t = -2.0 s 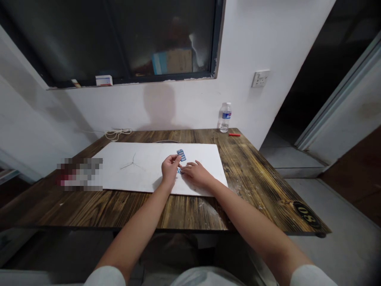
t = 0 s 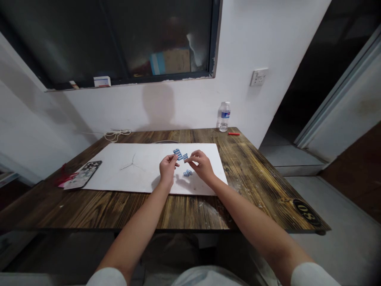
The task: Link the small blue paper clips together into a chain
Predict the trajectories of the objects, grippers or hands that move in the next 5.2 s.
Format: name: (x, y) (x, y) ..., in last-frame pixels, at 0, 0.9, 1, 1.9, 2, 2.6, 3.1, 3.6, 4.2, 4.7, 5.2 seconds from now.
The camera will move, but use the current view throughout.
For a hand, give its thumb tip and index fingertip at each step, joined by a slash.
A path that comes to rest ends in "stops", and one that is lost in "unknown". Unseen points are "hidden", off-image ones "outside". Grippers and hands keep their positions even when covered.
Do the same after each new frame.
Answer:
bunch of blue paper clips: (177, 154) (185, 158) stops
small blue paper clip strip: (187, 173) (187, 173) (187, 173) (187, 173) (187, 173) (186, 174) (186, 173) (189, 162) (191, 153) (186, 156) hidden
left hand: (178, 155)/(177, 156) (186, 158)/(183, 159) (186, 159)/(184, 160) (183, 156)/(181, 158) (183, 156)/(181, 158) (184, 157)/(182, 159) (184, 157)/(181, 159) (183, 156)/(180, 158) (184, 157)/(181, 159) stops
right hand: (189, 161)/(184, 161) (188, 159)/(188, 154) (188, 159)/(188, 153) (186, 166)/(186, 167) (187, 171)/(187, 170) (188, 177)/(188, 173) (189, 175)/(188, 172) (188, 163)/(190, 163) (191, 155)/(191, 158) (189, 159)/(189, 160) (188, 159)/(188, 159)

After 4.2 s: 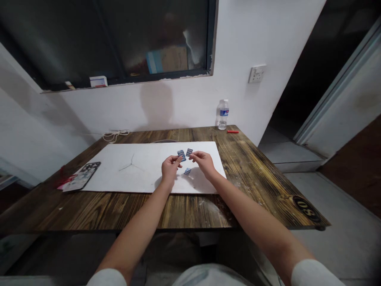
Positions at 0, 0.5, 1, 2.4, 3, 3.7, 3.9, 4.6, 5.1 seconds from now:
bunch of blue paper clips: (182, 156) (185, 158) (184, 156) (181, 156) (181, 156) (194, 153) (198, 149) (198, 150) (196, 152)
small blue paper clip strip: (188, 171) (188, 171) (188, 171) (188, 170) (190, 156) (194, 152) hidden hidden hidden
left hand: (183, 157)/(180, 158) (187, 159)/(184, 161) (185, 158)/(182, 159) (183, 156)/(180, 158) (182, 156)/(180, 158) (196, 168)/(194, 155) (201, 175)/(201, 160) (181, 168)/(182, 167) (171, 170)/(174, 171)
right hand: (190, 154)/(190, 157) (188, 158)/(188, 159) (187, 158)/(187, 158) (187, 175)/(188, 170) (189, 156)/(193, 156) (194, 155)/(195, 154) (198, 151)/(199, 151) (197, 151)/(199, 151) (195, 154)/(197, 154)

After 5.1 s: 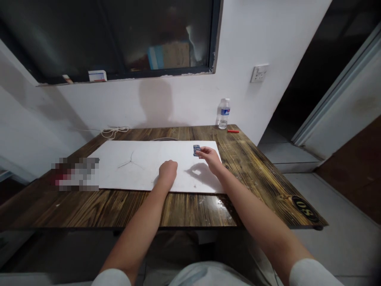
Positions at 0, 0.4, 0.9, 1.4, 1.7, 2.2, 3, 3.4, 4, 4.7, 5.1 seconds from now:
bunch of blue paper clips: (196, 150) (196, 151) (196, 151) (191, 154) (188, 157) stops
left hand: (171, 168)/(173, 169) (173, 167)/(174, 168) (173, 166)/(177, 165) (187, 161)/(187, 157) (184, 159)/(182, 156) (188, 160)/(185, 158) (190, 158)/(186, 157) (194, 163)/(194, 157) (194, 163)/(195, 155) (194, 162)/(196, 156) (191, 161)/(193, 157)
right hand: (196, 152)/(197, 152) (195, 153)/(197, 153) (195, 152)/(197, 153) (192, 158)/(193, 156) (189, 161)/(190, 158) (190, 160)/(192, 157) (191, 158)/(192, 156) (192, 162)/(194, 163) (192, 160)/(190, 160) stops

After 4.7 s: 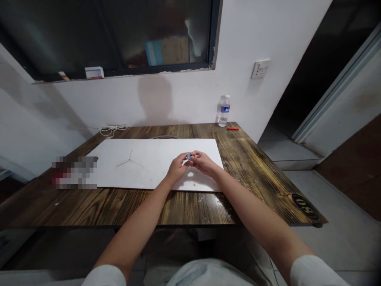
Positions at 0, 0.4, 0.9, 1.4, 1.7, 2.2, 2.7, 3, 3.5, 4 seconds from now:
left hand: (193, 161)/(195, 155) (190, 159)/(192, 155) (187, 159)/(191, 155) (187, 161)/(193, 156) (187, 162)/(193, 155) (183, 161)/(190, 155) (187, 162)/(191, 157) (186, 163)/(190, 160) (183, 162)/(188, 156) (183, 159)/(188, 152)
right hand: (191, 157)/(191, 156) (189, 156)/(192, 158) (191, 149)/(189, 156) (187, 157)/(188, 153) (187, 157)/(187, 155) (194, 146)/(188, 155) (215, 137)/(205, 145) stops

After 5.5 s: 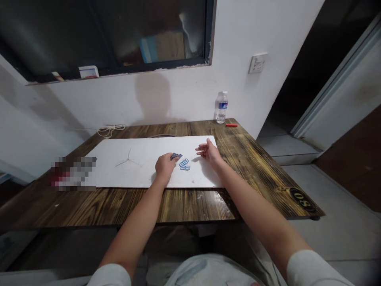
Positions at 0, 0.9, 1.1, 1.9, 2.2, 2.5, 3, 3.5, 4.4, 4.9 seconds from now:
bunch of blue paper clips: (176, 156) (179, 155) (183, 160) (184, 161) stops
left hand: (178, 158)/(176, 161) (181, 157)/(178, 158) (185, 162)/(182, 159) (182, 160)/(185, 161) (181, 157)/(184, 158) (180, 153)/(182, 154) (182, 157)/(185, 154) (178, 158)/(179, 153) (193, 171)/(193, 160) (179, 160)/(180, 155)
right hand: (207, 139)/(201, 146) (207, 139)/(200, 147) (206, 139)/(200, 147) (207, 139)/(199, 147) (207, 139)/(200, 147) (207, 139)/(199, 147) (207, 140)/(199, 147) (206, 139)/(199, 147) (196, 143)/(194, 151) (199, 141)/(196, 149)

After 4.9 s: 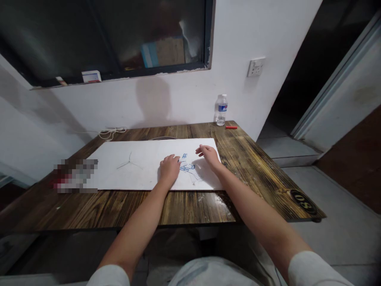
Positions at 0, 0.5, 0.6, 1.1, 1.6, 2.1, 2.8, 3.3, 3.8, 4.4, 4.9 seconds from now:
bunch of blue paper clips: (186, 164) (182, 158) (179, 157) (178, 158) (186, 167) (190, 159) (191, 156) (184, 160) (186, 157) (191, 157) (185, 159)
left hand: (180, 162)/(181, 157) (195, 173)/(191, 160) (190, 168)/(182, 157) (193, 174)/(192, 162) (180, 157)/(181, 159) (199, 182)/(202, 170) (196, 175)/(197, 160) (187, 164)/(179, 155) (197, 174)/(197, 159) (194, 171)/(195, 164) (188, 166)/(183, 157)
right hand: (200, 144)/(197, 151) (199, 144)/(196, 153) (196, 146)/(195, 154) (195, 165)/(191, 156) (191, 174)/(183, 168) (196, 159)/(199, 150) (193, 162)/(194, 153) (191, 166)/(186, 160) (195, 160)/(194, 150) (197, 158)/(195, 152) (193, 164)/(190, 155)

